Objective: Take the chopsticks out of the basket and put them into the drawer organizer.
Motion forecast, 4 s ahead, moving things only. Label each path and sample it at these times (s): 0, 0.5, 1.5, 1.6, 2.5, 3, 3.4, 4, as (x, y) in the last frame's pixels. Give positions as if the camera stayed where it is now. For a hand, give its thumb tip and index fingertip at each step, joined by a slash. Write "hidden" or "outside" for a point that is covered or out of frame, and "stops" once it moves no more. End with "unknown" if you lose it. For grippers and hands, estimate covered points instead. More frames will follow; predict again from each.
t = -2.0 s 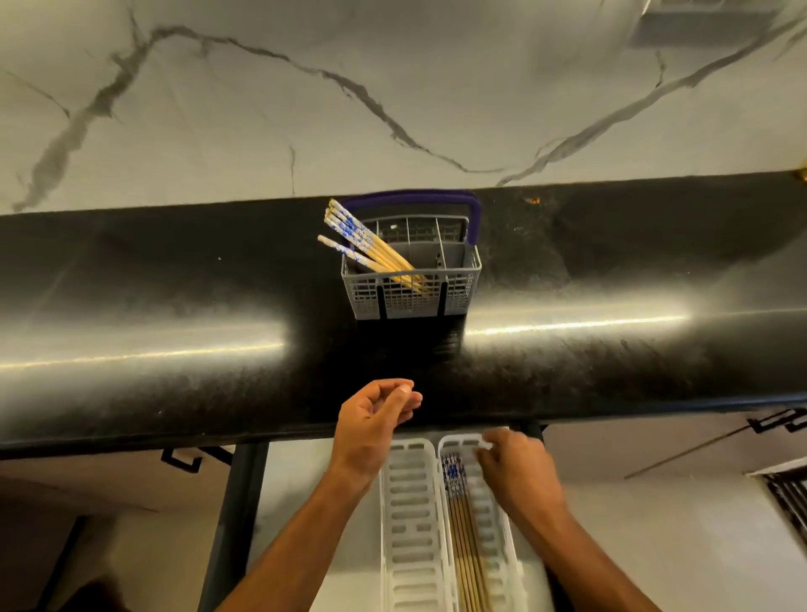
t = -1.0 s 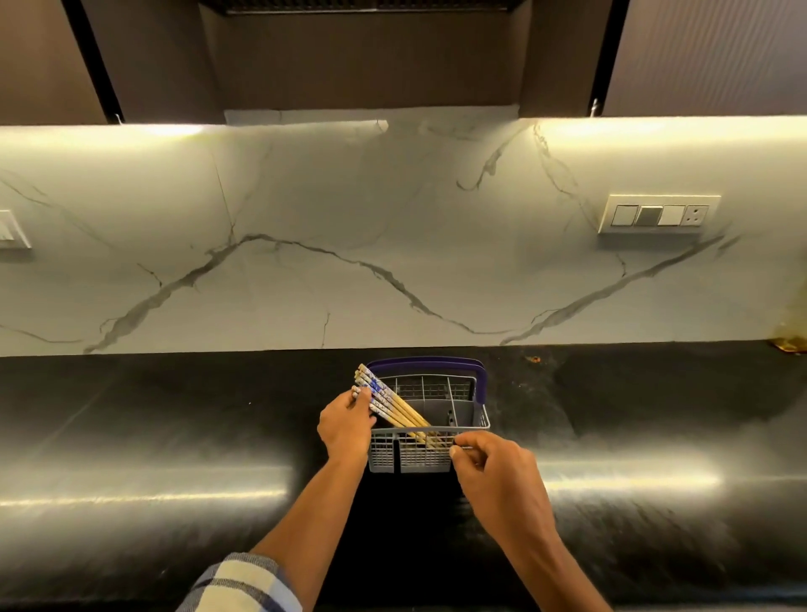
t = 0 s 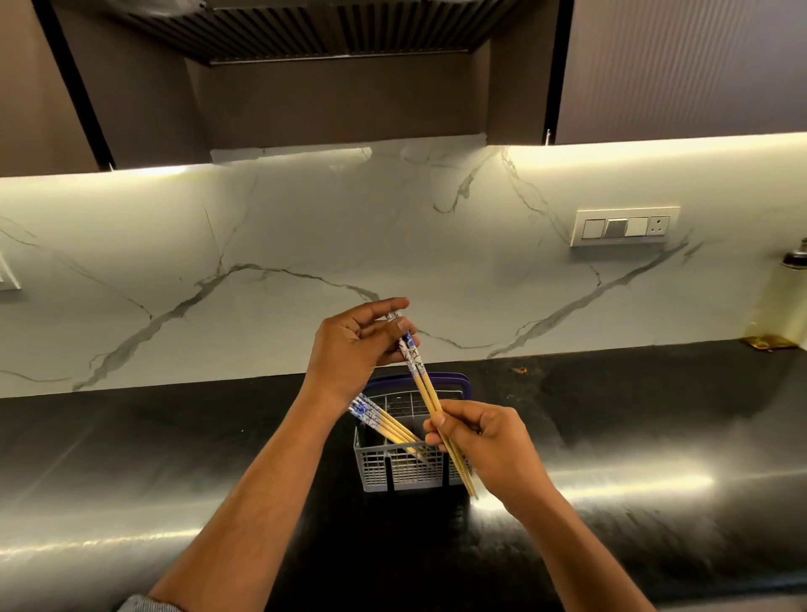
pair of blue-patterned wooden chopsticks: (434, 406) (447, 439) (481, 587) outside outside outside outside outside
left hand: (404, 322)/(408, 299) (430, 341)/(435, 317) (469, 501)/(473, 481) (479, 545)/(480, 519) outside outside outside outside
right hand: (435, 417)/(424, 417) (449, 447)/(436, 445) (478, 585)/(470, 583) outside outside outside outside outside

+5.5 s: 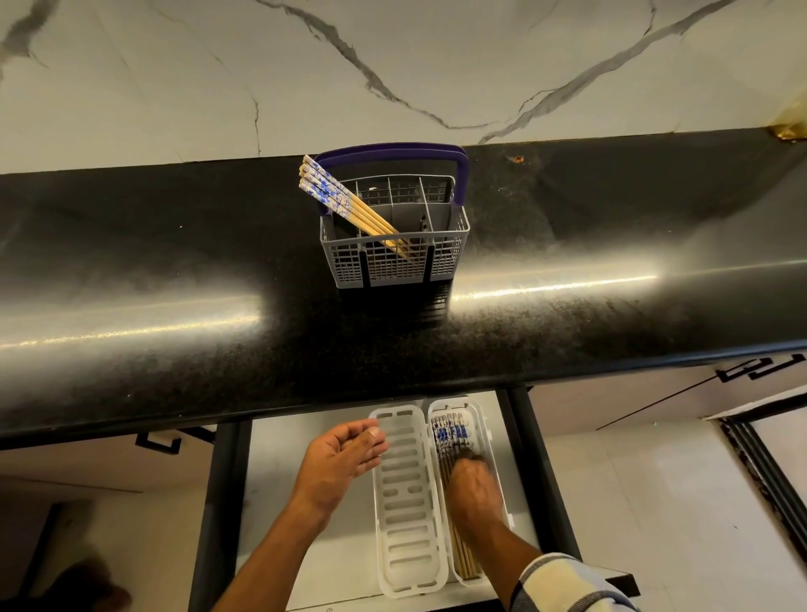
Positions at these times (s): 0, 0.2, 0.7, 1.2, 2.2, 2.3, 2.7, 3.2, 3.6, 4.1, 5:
pair of blue-patterned wooden chopsticks: hidden hidden hidden hidden hidden hidden (349, 201) (347, 186) (305, 17) (360, 269) (395, 480)
left hand: (372, 433)/(377, 425) (372, 433)/(376, 425) (372, 434)/(376, 426) (368, 426)/(372, 417) (319, 195)/(301, 194) (321, 196)/(308, 197) (324, 188)/(324, 200) (312, 141)/(312, 149) outside (340, 171)/(346, 169) (395, 427)/(397, 424)
right hand: (449, 477)/(456, 466) (450, 477)/(458, 464) (447, 479)/(454, 470) (442, 450)/(444, 443) (349, 195)/(348, 199) (349, 196)/(349, 202) (344, 197)/(348, 210) (337, 168)/(334, 178) (328, 98)/(321, 94) (364, 286)/(358, 294) (397, 493)/(392, 496)

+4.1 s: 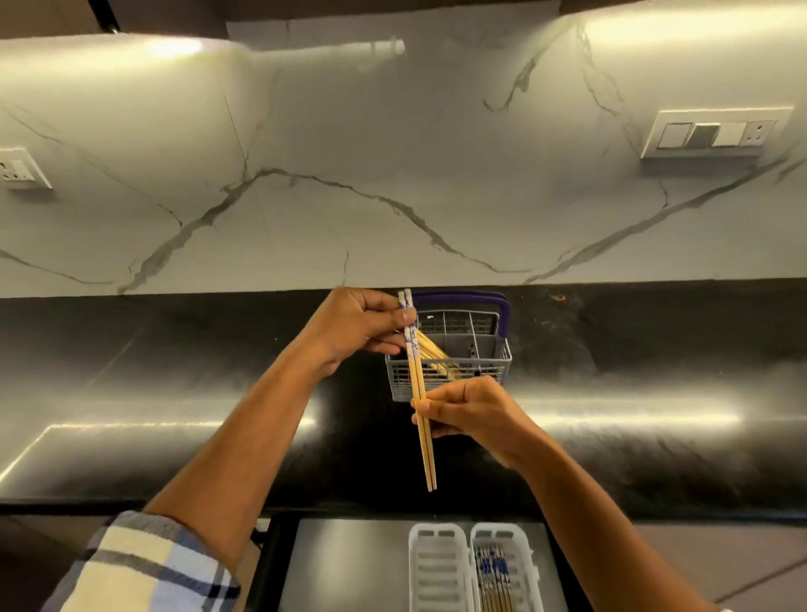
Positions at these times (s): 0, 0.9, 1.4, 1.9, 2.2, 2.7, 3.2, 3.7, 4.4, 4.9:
pair of blue-patterned wooden chopsticks: (420, 391) (434, 607) outside outside outside outside outside stops
pair of blue-patterned wooden chopsticks: hidden hidden hidden hidden hidden hidden hidden hidden (411, 336) (408, 305)
left hand: (410, 319)/(414, 316) (437, 547)/(439, 545) outside/(400, 605) outside outside outside (403, 440)/(409, 444) (382, 318)/(384, 327) (388, 295)/(389, 305) (394, 244)/(391, 240)
right hand: (420, 403)/(414, 408) outside outside outside outside outside (422, 465)/(418, 475) (411, 325)/(407, 326) (394, 302)/(391, 310) (402, 265)/(396, 266)

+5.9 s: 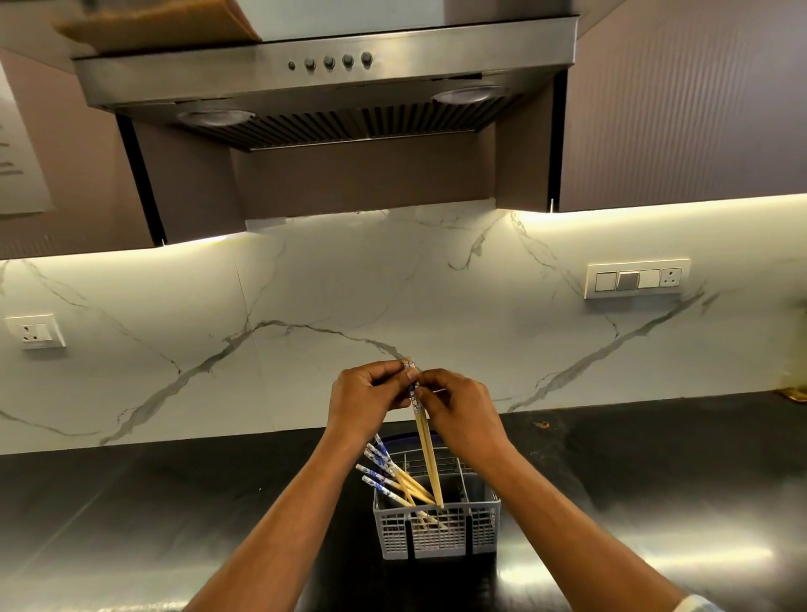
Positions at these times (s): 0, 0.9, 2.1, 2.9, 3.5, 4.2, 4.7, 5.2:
pair of blue-patterned wooden chopsticks: (426, 439) (420, 582) outside outside outside outside outside outside
left hand: (413, 371)/(415, 362) (405, 480)/(408, 478) outside outside outside outside (369, 565)/(369, 559) (364, 468)/(362, 464)
right hand: (423, 388)/(414, 379) (425, 590)/(419, 598) outside outside outside outside (408, 566)/(411, 565) (389, 455)/(394, 455)

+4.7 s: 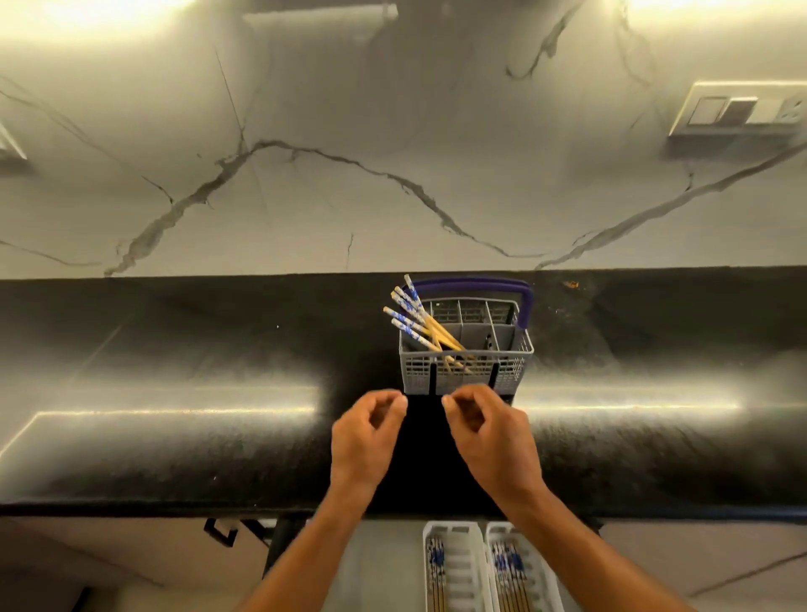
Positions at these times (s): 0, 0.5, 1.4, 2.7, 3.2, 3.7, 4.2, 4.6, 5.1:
pair of blue-patterned wooden chopsticks: hidden hidden (444, 268) (483, 380) (482, 570) outside stops
left hand: (401, 401)/(401, 395) (393, 312)/(389, 308) (434, 201)/(433, 186) (475, 288)/(479, 270) (474, 480)/(479, 462) (420, 609)/(410, 596) (427, 611)/(423, 592) stops
right hand: (446, 405)/(448, 404) (423, 301)/(427, 301) (438, 231)/(430, 228) (478, 405)/(471, 407) (478, 590)/(469, 592) outside outside outside outside

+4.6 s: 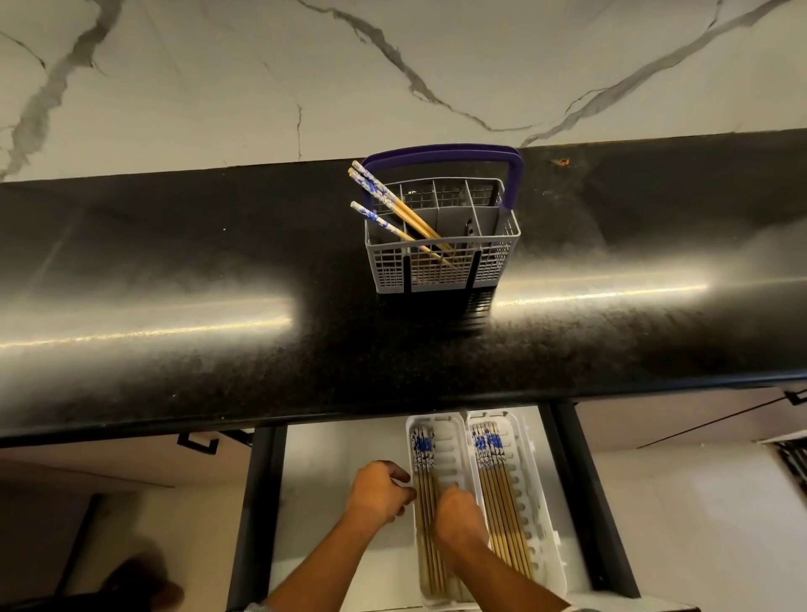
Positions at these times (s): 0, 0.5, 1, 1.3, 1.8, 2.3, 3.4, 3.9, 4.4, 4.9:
left hand: (412, 494)/(407, 479) (411, 493)/(408, 480) (412, 491)/(408, 479) (412, 491)/(409, 478) (411, 493)/(408, 480) (412, 492)/(407, 480) (392, 395)/(392, 407) (348, 160)/(339, 154) (367, 178)/(364, 175) (359, 127)/(355, 118)
right hand: (443, 500)/(446, 491) (442, 507)/(444, 502) (438, 507)/(437, 497) (436, 504)/(436, 495) (434, 507)/(434, 500) (431, 505)/(430, 500) (418, 422)/(432, 403) (470, 333)/(482, 331) (507, 342)/(521, 343) (493, 302)/(500, 297)

